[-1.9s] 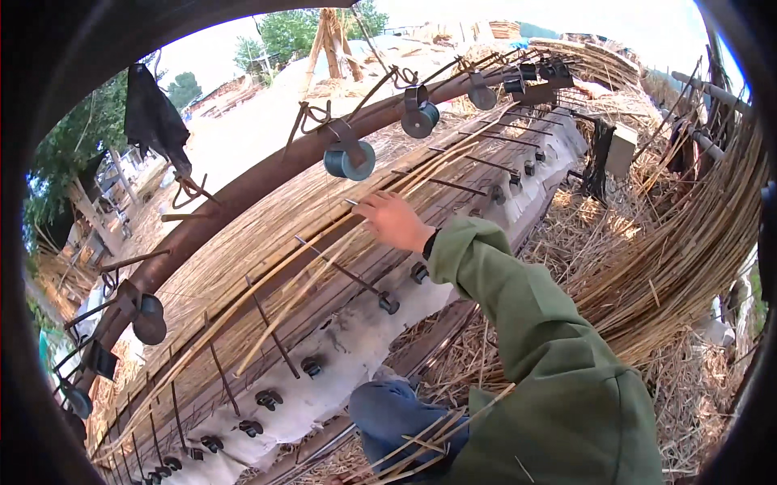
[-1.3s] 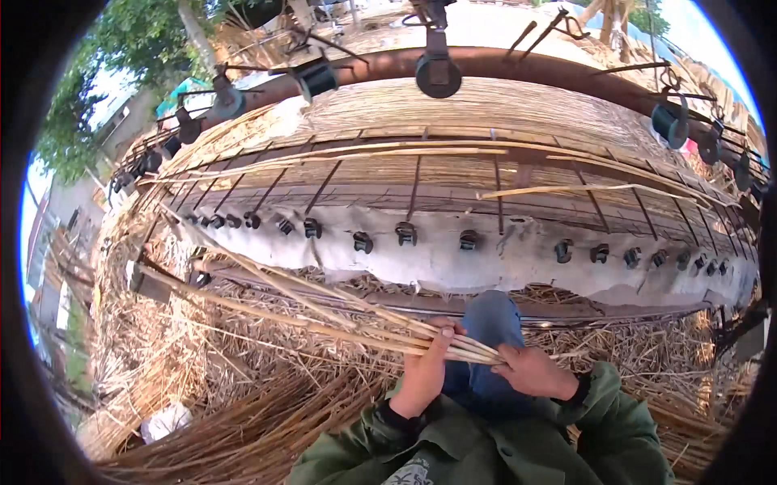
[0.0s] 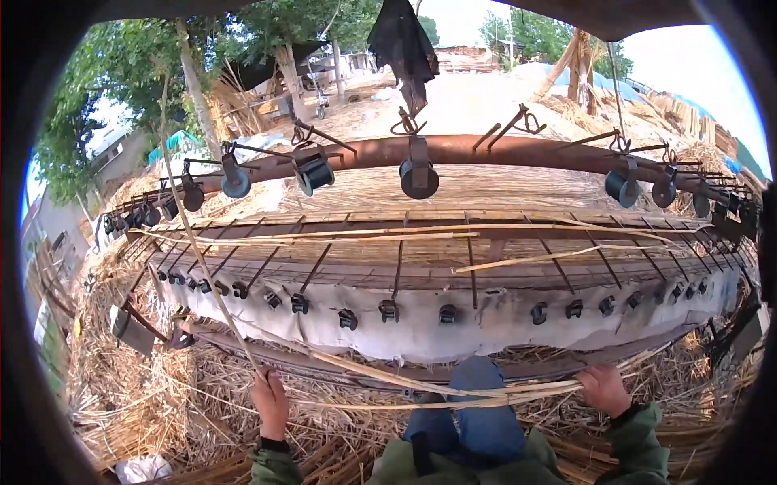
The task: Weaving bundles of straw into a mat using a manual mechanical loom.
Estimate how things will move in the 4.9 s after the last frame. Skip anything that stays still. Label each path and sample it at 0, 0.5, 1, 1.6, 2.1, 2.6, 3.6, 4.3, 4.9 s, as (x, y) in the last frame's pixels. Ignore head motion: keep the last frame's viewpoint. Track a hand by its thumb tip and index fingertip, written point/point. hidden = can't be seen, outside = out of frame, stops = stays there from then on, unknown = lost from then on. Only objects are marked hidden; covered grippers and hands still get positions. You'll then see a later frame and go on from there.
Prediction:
small bunch of reeds: (437, 387) (494, 323) (555, 372) (605, 302) (602, 253) (601, 239) (558, 230) hidden hidden
long reed with a bent tip: (310, 405) (480, 398) (508, 413) (507, 391) (521, 399) (532, 405) (388, 401) (498, 403) (534, 391)
left hand: (270, 373)/(273, 372) (226, 376)/(245, 378) (342, 360)/(353, 380) (402, 310)/(415, 331) unknown
right hand: (585, 383)/(583, 377) (583, 358)/(586, 350) (571, 377)/(575, 369) (623, 304)/(624, 298) (643, 256)/(642, 256) (646, 246)/(644, 236) (573, 257)/(572, 242) (495, 424)/(500, 415) (505, 439)/(509, 434)

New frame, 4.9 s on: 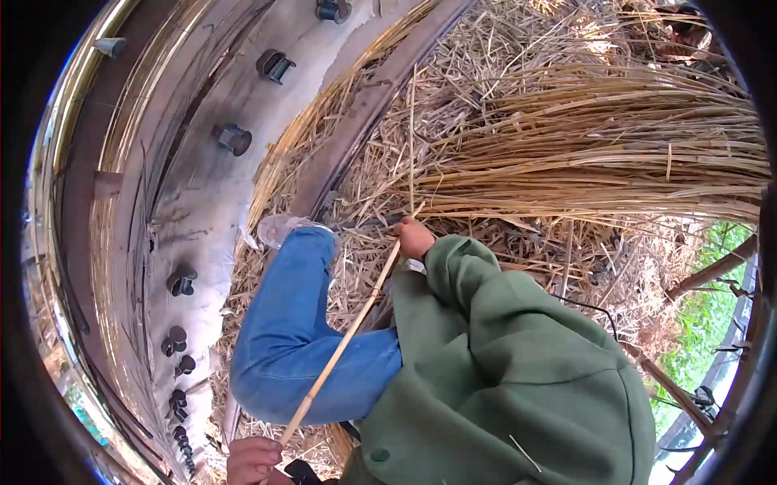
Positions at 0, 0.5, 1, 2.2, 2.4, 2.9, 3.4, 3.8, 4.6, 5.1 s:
long reed with a bent tip: (322, 378) (331, 300) (309, 273) (331, 272) (331, 256) (265, 278) (334, 379) outside outside (318, 475)
single pale reed: (413, 139) (413, 139) (413, 139) (417, 138) (424, 135) (450, 111) (605, 40) hidden (308, 397) (465, 176)
left hand: outside/(264, 464) (282, 467)/(247, 398) (170, 338)/(190, 320) (154, 339)/(180, 300) (188, 335)/(205, 296) (126, 482)/(141, 469) outside outside (276, 471)/(286, 458) (282, 441)/(305, 434)
right hand: (399, 244)/(395, 234) (403, 237)/(390, 219) (427, 253)/(424, 246) (416, 233)/(423, 230) (421, 230)/(424, 235) (427, 201)/(424, 211) (490, 138)/(488, 135) (483, 155)/(486, 160) (346, 415)/(317, 413) (320, 440)/(310, 427)

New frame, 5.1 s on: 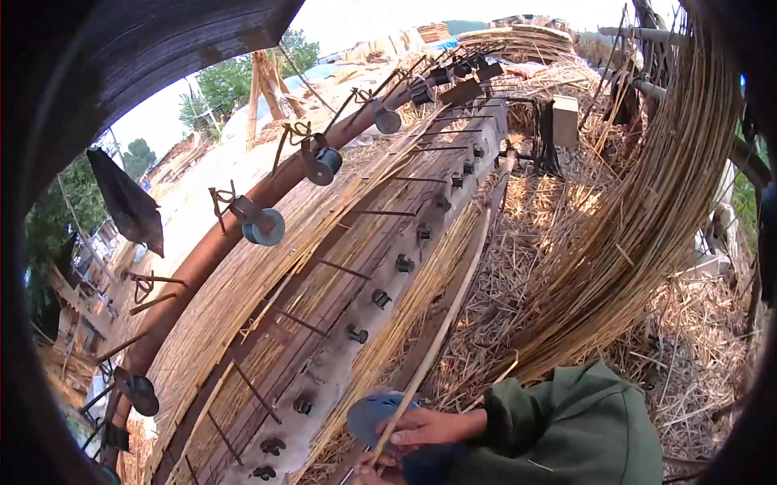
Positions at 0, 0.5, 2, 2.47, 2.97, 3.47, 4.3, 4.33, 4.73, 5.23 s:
long reed with a bent tip: outside (422, 435) outside outside outside outside (240, 381) (245, 365) (250, 335) hidden
single pale reed: (452, 313) (450, 258) hidden hidden hidden hidden hidden hidden hidden hidden
left hand: (362, 463)/(380, 463) (380, 439)/(392, 436) outside outside unknown
right hand: (394, 439)/(389, 443) (407, 369)/(401, 372) (413, 424)/(402, 421) (420, 412)/(411, 409) (377, 383)/(366, 380) (403, 378)/(389, 370) (325, 292)/(320, 289) (321, 289)/(315, 285) (360, 368)/(352, 360) (382, 447)/(362, 428)

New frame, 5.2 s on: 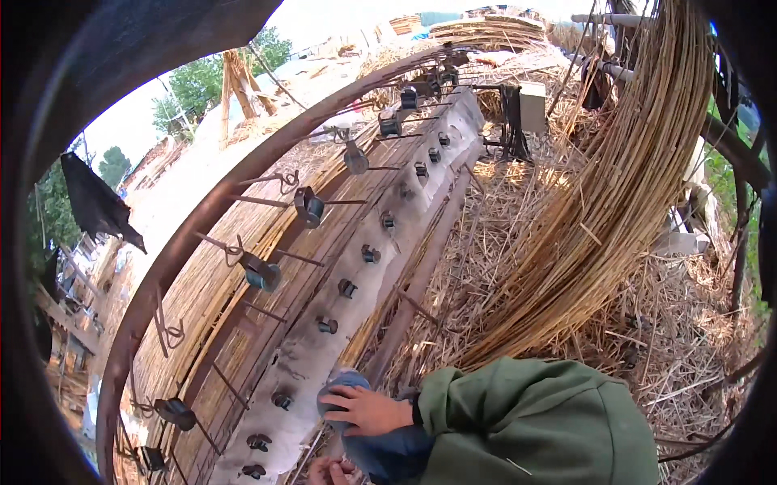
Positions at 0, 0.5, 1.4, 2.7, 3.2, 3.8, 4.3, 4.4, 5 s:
metal twine spool with bracket: hidden hidden hidden hidden (169, 413) (169, 413) (182, 382) (177, 381) (225, 414)
left hand: (335, 466)/(331, 459) (338, 481)/(337, 475) (369, 453)/(372, 449) (372, 433)/(371, 426) (370, 423)/(368, 416) (223, 445)/(201, 445) (173, 390)/(183, 377) (171, 397)/(180, 386) (232, 419)/(209, 408)
right hand: (352, 433)/(329, 415) (358, 426)/(338, 410) (364, 436)/(335, 422) (320, 217)/(309, 202) (312, 218)/(307, 214) (370, 348)/(356, 346) (356, 434)/(350, 432) (356, 431)/(352, 430) (357, 427)/(354, 428)

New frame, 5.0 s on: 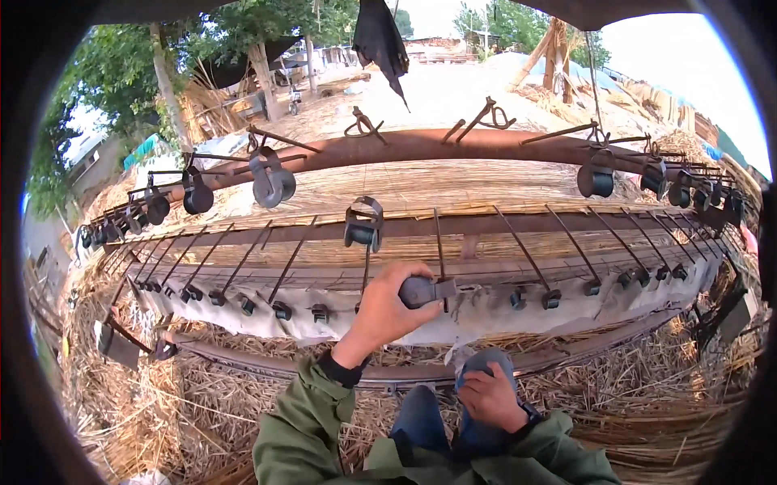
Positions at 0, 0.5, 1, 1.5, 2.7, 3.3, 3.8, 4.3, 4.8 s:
metal twine spool with bracket: (421, 292) (417, 316) (417, 316) (417, 316) (417, 316) (417, 316) hidden hidden hidden
metal twine spool with bracket: (362, 229) (362, 229) (381, 248) (394, 245) (376, 176) stops
left hand: (429, 303)/(419, 275) (390, 330)/(363, 292) (385, 245)/(383, 218) (406, 263)/(376, 210) (374, 174)/(375, 186) (405, 353)/(407, 339) (406, 263)/(403, 253) (439, 277)/(425, 271) (399, 263)/(396, 259)
right hand: (468, 397)/(467, 396) (463, 395)/(462, 393) (465, 395)/(463, 393) (414, 233)/(404, 215) (392, 156)/(386, 152) (462, 310)/(456, 306) (597, 459)/(597, 457) outside outside

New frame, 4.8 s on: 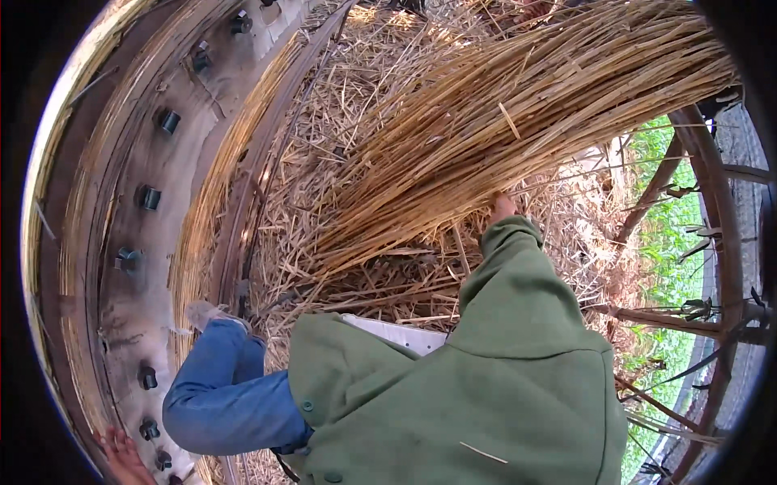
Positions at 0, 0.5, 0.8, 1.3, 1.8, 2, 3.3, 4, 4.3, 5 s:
bunch of thick yellow reeds: hidden hidden (536, 143) (517, 147) hidden hidden outside outside outside outside
left hand: (100, 443)/(96, 429) (101, 447)/(99, 434) (100, 440)/(98, 427) (126, 417)/(120, 401) (183, 407)/(174, 404) unknown
right hand: (489, 189)/(496, 189) (459, 205)/(461, 197) (475, 182)/(470, 176) (366, 233)/(366, 231) (204, 390)/(187, 377) (206, 475)/(181, 461) (270, 386)/(255, 378) (298, 333)/(264, 329) (282, 393)/(255, 381) outside

